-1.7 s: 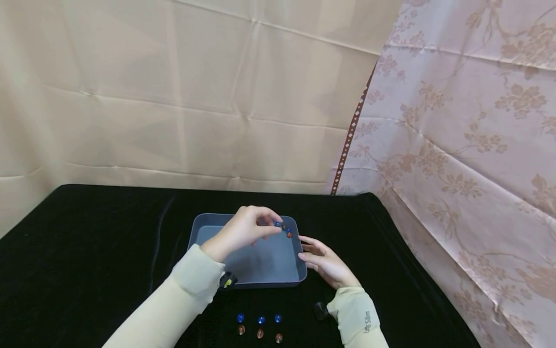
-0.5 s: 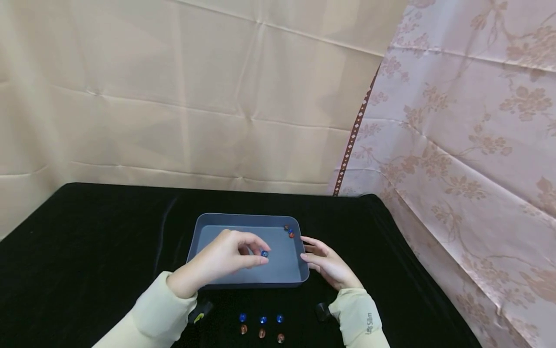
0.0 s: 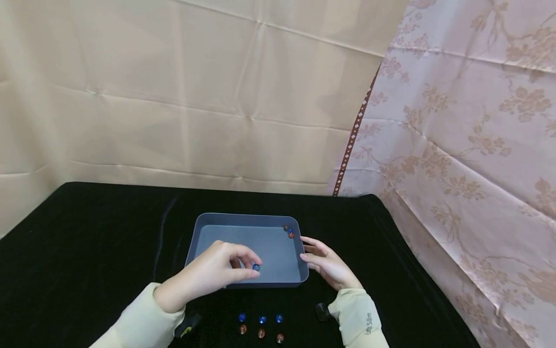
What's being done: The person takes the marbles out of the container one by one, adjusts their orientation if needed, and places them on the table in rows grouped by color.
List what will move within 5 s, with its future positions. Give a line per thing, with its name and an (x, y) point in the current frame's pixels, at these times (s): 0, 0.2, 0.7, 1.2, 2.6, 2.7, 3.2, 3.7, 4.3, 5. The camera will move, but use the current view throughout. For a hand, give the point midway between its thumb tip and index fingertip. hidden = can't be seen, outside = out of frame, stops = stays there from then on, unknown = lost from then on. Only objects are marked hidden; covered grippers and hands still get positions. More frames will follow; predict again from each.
blue glass marble: (256, 268) (253, 271) (250, 275) (245, 285) (227, 307) (226, 308) (225, 313) stops
left hand: (261, 271) (258, 276) (254, 280) (250, 288) (230, 314) stops

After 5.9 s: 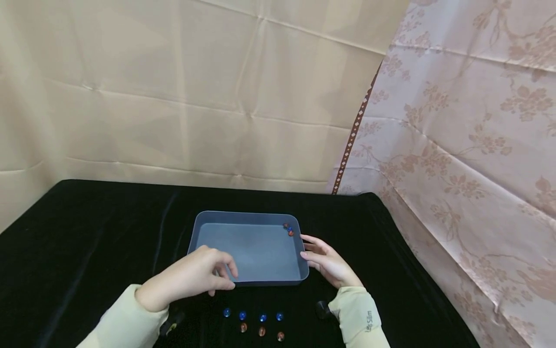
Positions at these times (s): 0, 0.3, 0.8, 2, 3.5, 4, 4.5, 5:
left hand: (237, 282) (238, 274) (248, 254) (276, 219) (290, 223) (289, 222) (288, 224) (288, 228)

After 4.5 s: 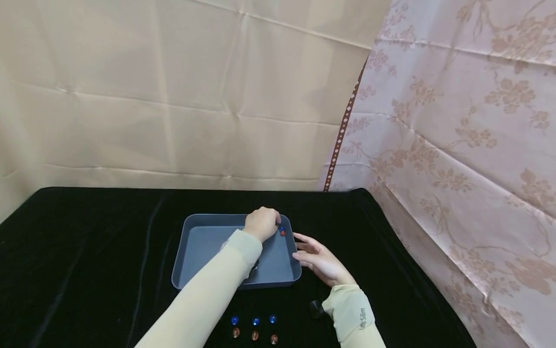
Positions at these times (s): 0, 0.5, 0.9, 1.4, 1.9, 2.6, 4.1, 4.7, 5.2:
amber glass marble: hidden hidden hidden hidden (284, 225) (281, 225) (276, 230) (269, 245) (254, 271)
left hand: (280, 224) (280, 228) (280, 233) (282, 232) (288, 226) (284, 226) (280, 234) (275, 251) (260, 276)

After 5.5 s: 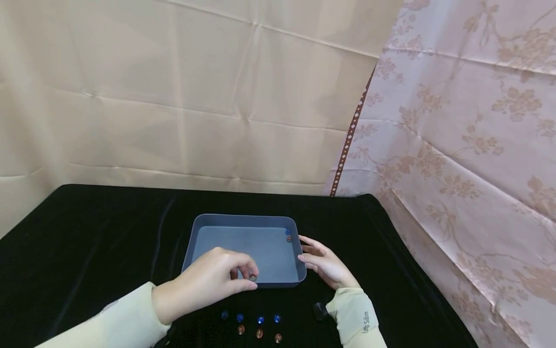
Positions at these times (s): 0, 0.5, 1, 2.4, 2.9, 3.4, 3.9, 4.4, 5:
amber glass marble: (253, 278) (242, 295) (233, 309) (223, 325) stops
left hand: (259, 283) (247, 299) (238, 314) (227, 331) (227, 332) (228, 328) (232, 310) (238, 280) (245, 247)

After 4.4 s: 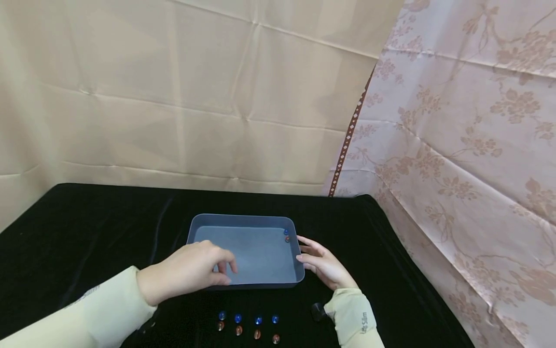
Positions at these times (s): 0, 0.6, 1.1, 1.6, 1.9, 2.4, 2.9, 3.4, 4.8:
left hand: (236, 280) (243, 248) (254, 230) (256, 223) (257, 221) (260, 218) (265, 219) (275, 226) (290, 228)

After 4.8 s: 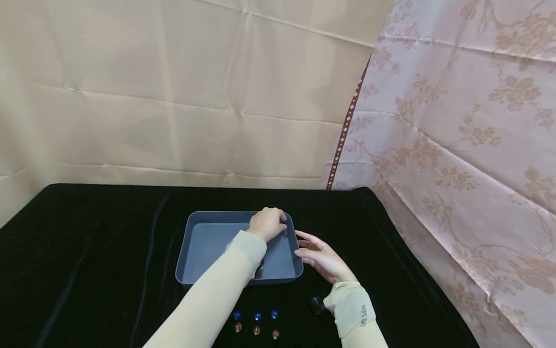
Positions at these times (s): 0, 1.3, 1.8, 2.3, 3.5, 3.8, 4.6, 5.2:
blue glass marble: hidden hidden hidden (285, 223) (285, 224) (285, 224) (279, 228) (268, 233)
left hand: (287, 223) (286, 232) (284, 232) (288, 227) (288, 226) (288, 227) (282, 231) (272, 237)

